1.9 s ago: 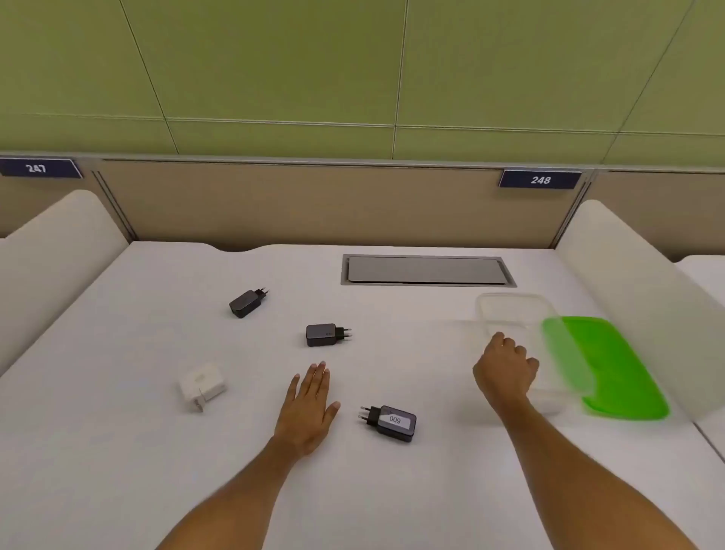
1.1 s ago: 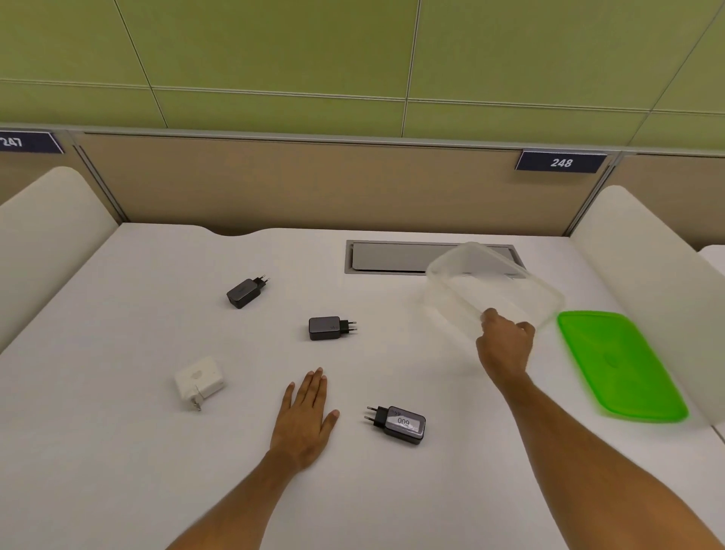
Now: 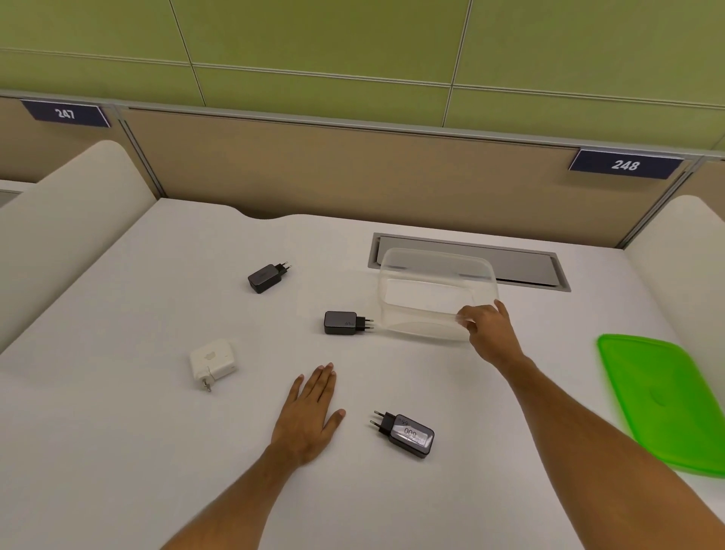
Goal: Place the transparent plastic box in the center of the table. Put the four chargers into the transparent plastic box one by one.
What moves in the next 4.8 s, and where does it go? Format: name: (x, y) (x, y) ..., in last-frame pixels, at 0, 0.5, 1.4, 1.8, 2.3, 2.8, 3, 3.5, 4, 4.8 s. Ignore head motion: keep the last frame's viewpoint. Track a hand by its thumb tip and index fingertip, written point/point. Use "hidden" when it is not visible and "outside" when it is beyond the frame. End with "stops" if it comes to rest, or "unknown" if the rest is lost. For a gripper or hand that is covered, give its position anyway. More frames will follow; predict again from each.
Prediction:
black charger with white label: (408, 433) (408, 433) (399, 430) (400, 408) (434, 284) (451, 295) (450, 296) (449, 299) (444, 307) (433, 307)
right hand: (478, 325)/(460, 325) (433, 338)/(436, 319) (399, 445)/(403, 422) (396, 413)/(406, 400) (427, 288)/(441, 282) (445, 303)/(457, 284) (450, 309)/(460, 290) (455, 310)/(462, 297) (439, 316)/(454, 305) (331, 307)/(332, 293)

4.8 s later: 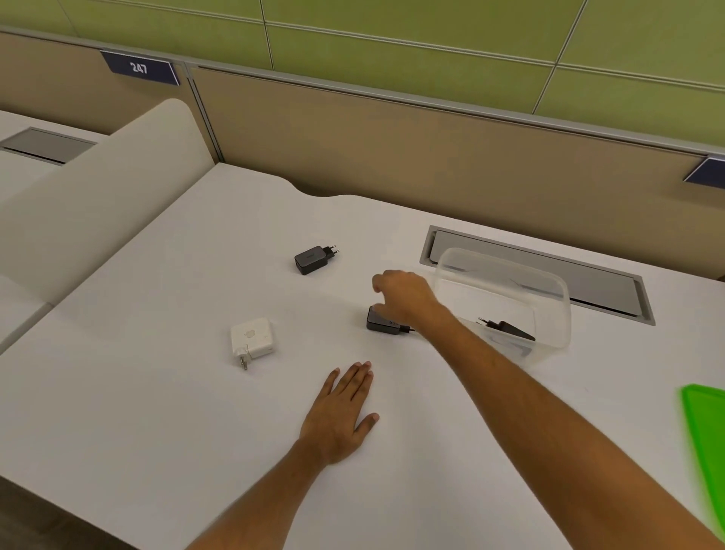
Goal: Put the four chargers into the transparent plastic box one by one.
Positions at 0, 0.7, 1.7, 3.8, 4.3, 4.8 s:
dark grey charger: (385, 322) (378, 317) (461, 271) (450, 307) stops
white square charger: (252, 339) (252, 339) (252, 339) (246, 340) (250, 339) (299, 272)
right hand: (378, 304)/(381, 288) (389, 324)/(385, 308) (464, 284)/(474, 282) (269, 349)/(253, 313) (265, 357)/(266, 324) (314, 296)/(319, 254)

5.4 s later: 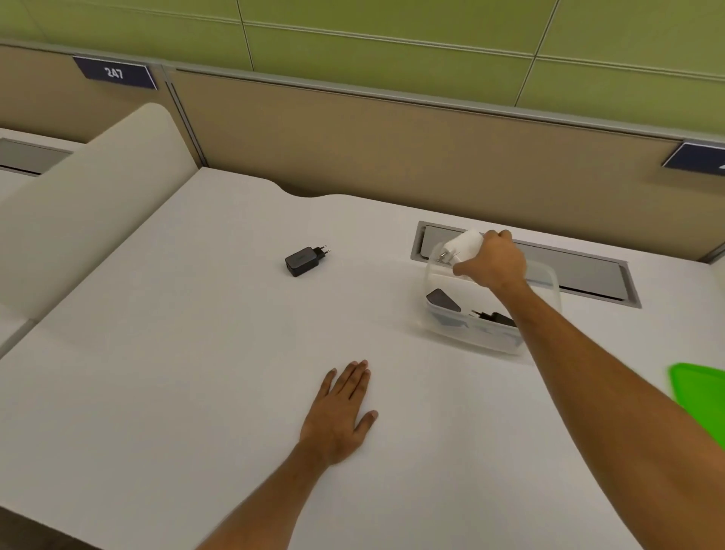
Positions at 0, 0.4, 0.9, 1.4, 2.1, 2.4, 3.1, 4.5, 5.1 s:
white square charger: (462, 247) (495, 275) (492, 294) (499, 300) stops
dark grey charger: (304, 261) (304, 261) (304, 261) (304, 261) (304, 261) (297, 262) (322, 261) (450, 285) (459, 291)
right hand: (457, 273)/(489, 248) (485, 297)/(513, 282) (482, 311)/(508, 302) (456, 241)/(461, 249) (321, 283)/(315, 257) (313, 277)/(299, 251) (334, 268)/(329, 251) (458, 281)/(463, 278) (583, 301)/(575, 304)

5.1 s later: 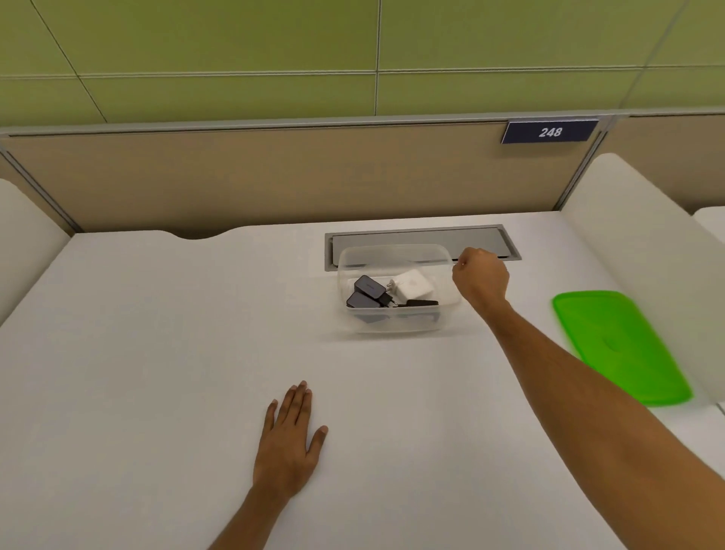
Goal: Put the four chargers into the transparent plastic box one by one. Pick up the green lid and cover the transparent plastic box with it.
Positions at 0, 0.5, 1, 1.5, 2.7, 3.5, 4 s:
green plastic lid: (618, 346) (618, 346) (622, 347) (627, 318) (408, 249) (399, 276) (398, 279)
left hand: (321, 423)/(305, 391) (323, 426)/(304, 392) (323, 425)/(302, 397) (329, 418)/(307, 380) (344, 268)/(336, 254) (353, 287)/(342, 277) (348, 299)/(339, 294)
right hand: (470, 268)/(466, 271) (590, 371)/(595, 366) (612, 402)/(616, 396) (625, 318)/(634, 317) (466, 202)/(472, 207) (442, 254)/(449, 248) (448, 258)/(462, 277)

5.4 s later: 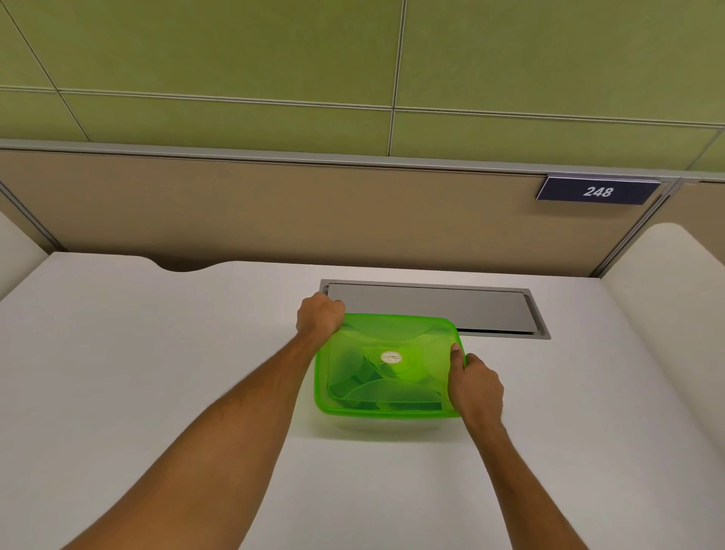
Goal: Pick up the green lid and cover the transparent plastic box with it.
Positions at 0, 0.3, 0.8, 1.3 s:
right hand: (461, 346)/(461, 373) (459, 346)/(462, 371) (439, 310)/(448, 326) (446, 308)/(449, 326)

